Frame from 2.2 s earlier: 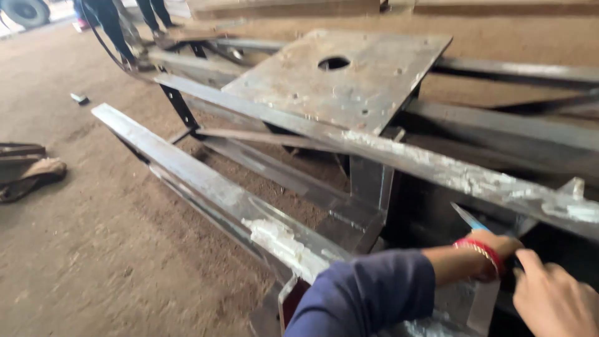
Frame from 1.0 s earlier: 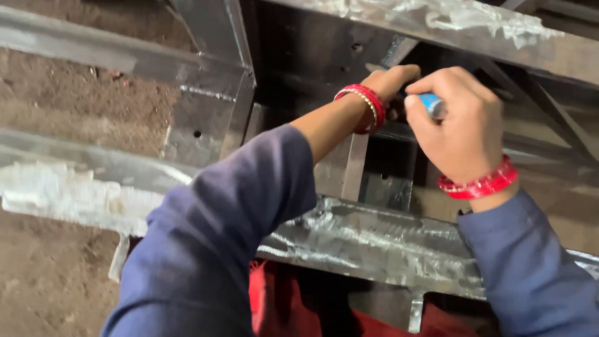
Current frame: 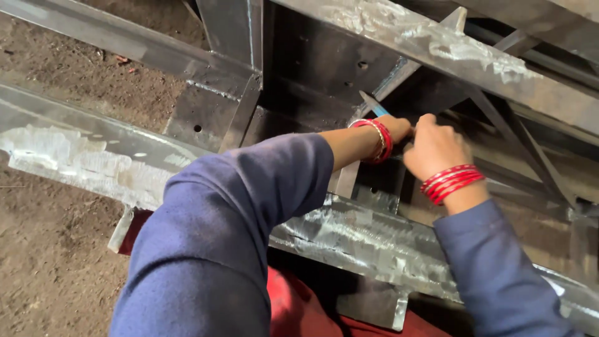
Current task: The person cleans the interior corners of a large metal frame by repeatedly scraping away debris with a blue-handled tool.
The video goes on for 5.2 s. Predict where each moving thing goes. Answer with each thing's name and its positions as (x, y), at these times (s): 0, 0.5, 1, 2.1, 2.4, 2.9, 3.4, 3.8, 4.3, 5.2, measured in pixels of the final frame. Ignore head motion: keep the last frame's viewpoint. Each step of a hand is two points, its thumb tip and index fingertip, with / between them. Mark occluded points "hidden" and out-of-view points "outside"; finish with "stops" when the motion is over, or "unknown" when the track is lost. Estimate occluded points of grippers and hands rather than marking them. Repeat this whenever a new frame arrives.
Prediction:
blue-handled steel chisel: (394, 123) (393, 122) (399, 131) (373, 137) (391, 131) (379, 129) (365, 141) (362, 139) (365, 143) (368, 142)
left hand: (411, 135)/(414, 135) (376, 160)/(379, 152) (380, 137)/(394, 109) (382, 159)/(387, 145) (400, 150)/(395, 144) (392, 152)/(386, 148) (362, 164)/(367, 154) (363, 162)/(366, 160) (359, 135)/(354, 153) (375, 134)/(369, 144)
right hand: (414, 143)/(424, 130) (407, 143)/(409, 129) (410, 152)/(410, 137) (362, 172)/(375, 167) (378, 162)/(392, 163) (369, 153)/(381, 156) (352, 169)/(364, 171) (351, 170)/(364, 174) (358, 167)/(369, 169) (360, 169)/(373, 170)

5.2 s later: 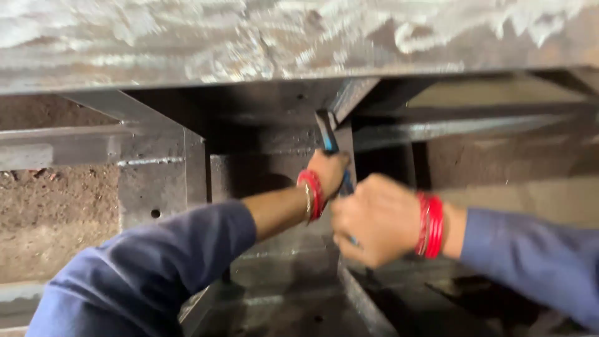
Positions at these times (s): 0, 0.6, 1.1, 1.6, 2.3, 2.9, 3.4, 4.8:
blue-handled steel chisel: (341, 172) (353, 171) (346, 159) (339, 182) (343, 179) (348, 176) (332, 163) (335, 169)
left hand: (349, 145)/(346, 158) (354, 150)/(359, 169) (352, 137)/(351, 146) (346, 159)/(346, 169) (352, 153)/(339, 158) (355, 155)/(350, 164) (346, 162)/(344, 173) (344, 159)/(344, 165)
right hand: (339, 239)/(358, 232) (355, 238)/(369, 229) (344, 216)/(360, 209) (329, 261)/(348, 250) (336, 250)/(348, 246) (348, 246)/(362, 241) (328, 204)/(340, 199) (337, 223)/(346, 219)

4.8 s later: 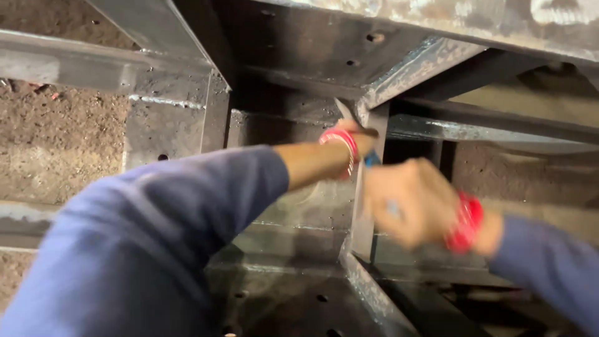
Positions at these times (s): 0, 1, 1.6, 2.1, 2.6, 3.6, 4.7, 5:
blue-handled steel chisel: (367, 154) (374, 166) (345, 166) (350, 166) (350, 159) (346, 160) stops
left hand: (373, 145)/(369, 151) (377, 136)/(354, 138) (350, 140)/(340, 141) (358, 138)/(340, 138) (350, 126)/(334, 128) (349, 122)/(333, 126) (344, 128)/(332, 124) (342, 122)/(333, 125)
right hand: (371, 211)/(380, 208) (352, 272)/(376, 256) (341, 241)/(355, 230) (345, 243)/(366, 236) (359, 247)/(379, 236) (359, 244)/(373, 239) (357, 249)/(372, 242) (360, 250)/(371, 241)

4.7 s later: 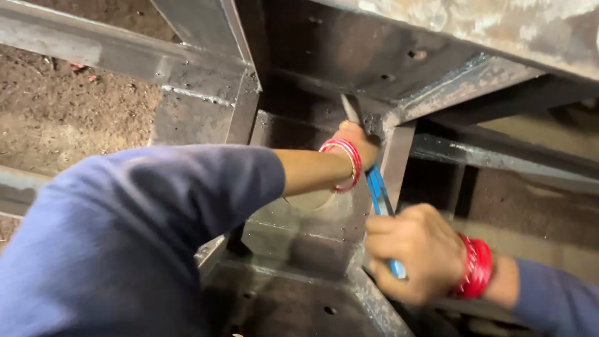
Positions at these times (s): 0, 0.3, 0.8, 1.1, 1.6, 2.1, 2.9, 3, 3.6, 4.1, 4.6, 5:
blue-handled steel chisel: (373, 178) (374, 178) (372, 182) (372, 175) (383, 185) (374, 175) (318, 128) (322, 137) (357, 131) (346, 110) (354, 122) (348, 122)
left hand: (371, 143)/(358, 138) (369, 137)/(359, 139) (365, 146)/(362, 157) (368, 151)/(361, 157) (400, 184)/(390, 196) (386, 170)/(375, 169) (299, 146)/(288, 129) (297, 155)/(287, 162) (356, 161)/(339, 134) (342, 126)/(337, 111) (339, 140)/(328, 118) (324, 144)/(323, 113)
right hand: (380, 264)/(397, 259) (382, 265)/(396, 257) (380, 267)/(393, 260) (383, 235)/(390, 232) (358, 249)/(376, 241) (351, 247)/(367, 224) (372, 178)/(367, 147) (373, 178)/(370, 138) (332, 150)/(329, 122) (337, 121)/(333, 115) (328, 144)/(321, 128) (322, 149)/(320, 143)

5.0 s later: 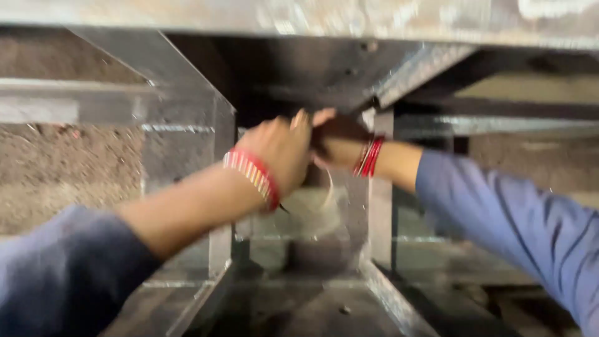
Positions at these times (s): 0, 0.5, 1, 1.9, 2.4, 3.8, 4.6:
blue-handled steel chisel: (329, 125) (373, 157) (351, 141) (372, 110) (405, 130) (378, 142) (370, 146)
left hand: (307, 152)/(302, 121) (366, 160)/(347, 157) (332, 217)/(327, 191) (318, 215)/(324, 206) (325, 212)/(334, 206) (337, 233)/(351, 222) (329, 232)/(364, 209)
right hand: (309, 154)/(306, 148) (354, 179)/(352, 167) (331, 158)/(338, 155) (355, 87)/(372, 106) (393, 105)/(398, 124) (368, 142)/(372, 146) (331, 170)/(340, 166)

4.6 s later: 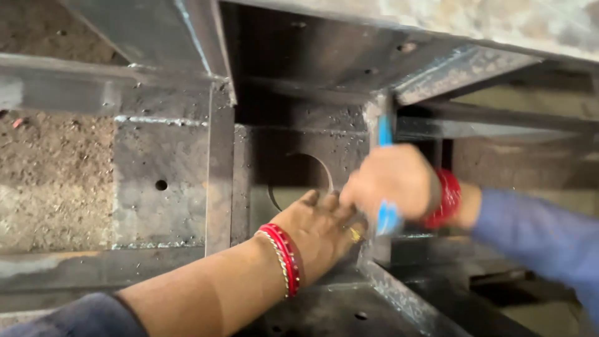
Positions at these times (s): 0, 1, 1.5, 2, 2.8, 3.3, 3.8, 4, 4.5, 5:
blue-handled steel chisel: (387, 159) (381, 181) (374, 165) (387, 156) (366, 161) (352, 202) (371, 169) (367, 193) (376, 172) (370, 187)
left hand: (331, 248)/(366, 221) (342, 210)/(349, 194) (333, 186)/(347, 180) (294, 130)/(328, 170) (279, 106)/(290, 139) (298, 93)/(314, 132) (302, 105)/(312, 146) (330, 133)/(324, 168) (324, 149)/(329, 171) (321, 181)/(331, 180)
right hand: (341, 185)/(353, 181) (361, 217)/(364, 204) (341, 223)/(353, 200) (352, 208)/(355, 198) (337, 200)/(331, 190) (329, 243)/(322, 239) (354, 234)/(345, 229) (348, 245)/(360, 231) (350, 218)/(364, 207) (355, 232)/(365, 220)

